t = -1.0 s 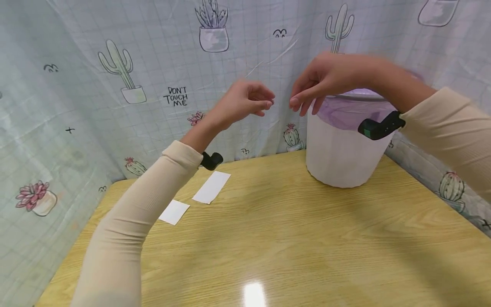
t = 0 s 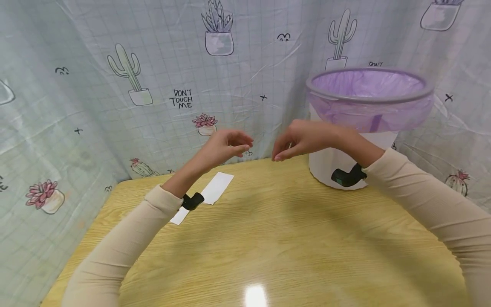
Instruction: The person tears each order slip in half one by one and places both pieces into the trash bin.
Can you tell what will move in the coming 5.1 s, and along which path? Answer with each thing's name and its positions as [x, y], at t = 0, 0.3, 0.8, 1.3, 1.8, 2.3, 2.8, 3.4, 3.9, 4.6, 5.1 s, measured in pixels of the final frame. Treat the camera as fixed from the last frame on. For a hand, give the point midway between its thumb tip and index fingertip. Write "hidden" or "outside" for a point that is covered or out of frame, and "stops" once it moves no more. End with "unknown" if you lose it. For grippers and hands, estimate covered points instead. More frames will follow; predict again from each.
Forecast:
white order slip half: [212, 195] [212, 195] [212, 195] [212, 195] [212, 195] [212, 195] [216, 188] [221, 202] [221, 205] [219, 207] [220, 210]
white order slip half: [222, 181] [222, 181] [222, 181] [222, 181] [222, 181] [222, 181] [221, 178] [230, 192] [229, 200] [226, 201] [228, 205]
left hand: [250, 146] [245, 153] [234, 162] [227, 171] [222, 172] [216, 179] [216, 186] [219, 204] [220, 209] [221, 214] [221, 216]
right hand: [274, 162] [269, 173] [259, 180] [247, 184] [233, 181] [225, 182] [223, 186] [233, 199] [232, 205] [230, 208] [232, 210]

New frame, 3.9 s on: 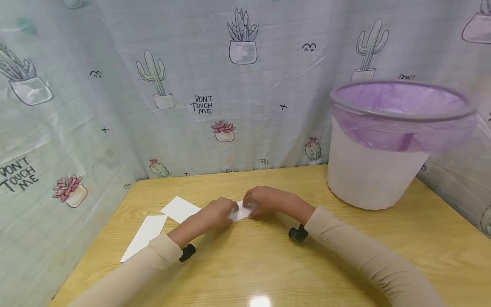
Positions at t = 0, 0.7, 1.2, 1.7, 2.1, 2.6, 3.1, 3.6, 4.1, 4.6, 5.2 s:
white order slip half: [236, 214] [235, 217] [235, 220] [230, 218] [228, 212] [235, 203] [246, 197] [248, 194] [254, 192] [261, 190] [265, 182]
white order slip half: [245, 210] [242, 211] [243, 216] [240, 212] [239, 209] [260, 201] [270, 195] [273, 192] [279, 188] [285, 185] [290, 178]
left hand: [234, 216] [234, 222] [234, 223] [235, 221] [234, 210] [245, 195] [255, 187] [259, 182] [264, 177] [269, 174] [272, 166]
right hand: [245, 213] [244, 216] [245, 219] [242, 217] [243, 212] [253, 197] [261, 189] [264, 184] [269, 180] [275, 176] [279, 168]

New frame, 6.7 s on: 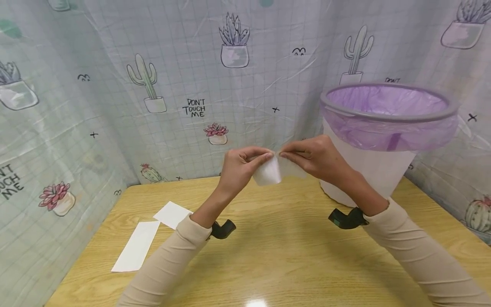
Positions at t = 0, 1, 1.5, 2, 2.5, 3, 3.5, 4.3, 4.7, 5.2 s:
white order slip half: [267, 171] [268, 174] [269, 175] [272, 173] [273, 171] [272, 169] [269, 164] [283, 153] [284, 148] [290, 144]
white order slip half: [293, 167] [294, 170] [295, 170] [299, 168] [312, 170] [332, 164] [346, 167] [360, 153] [354, 149] [349, 140]
left hand: [270, 155] [273, 158] [275, 159] [278, 156] [273, 155] [276, 154] [277, 148] [293, 138] [295, 134] [301, 129]
right hand: [281, 156] [284, 159] [287, 161] [288, 157] [308, 153] [324, 151] [335, 154] [350, 140] [343, 137] [337, 127]

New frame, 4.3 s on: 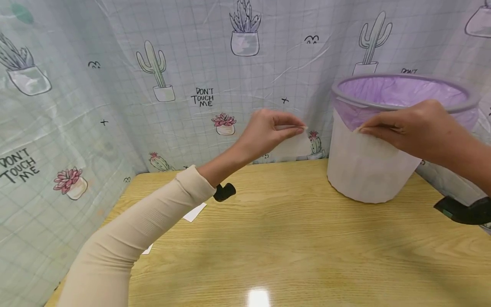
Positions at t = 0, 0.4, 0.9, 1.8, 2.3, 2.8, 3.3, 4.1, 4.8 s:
white order slip half: [292, 145] [294, 141] [300, 136] [310, 124] [315, 114] [319, 105] [330, 90] [347, 76] [354, 75]
white order slip half: [374, 147] [368, 143] [363, 133] [371, 114] [373, 101] [382, 88] [381, 82] [390, 77] [398, 76]
left hand: [303, 130] [306, 126] [313, 121] [323, 106] [331, 94] [332, 85] [346, 72] [361, 59] [371, 53]
right hand: [364, 133] [356, 130] [351, 119] [358, 102] [357, 87] [372, 70] [372, 63] [381, 57] [389, 59]

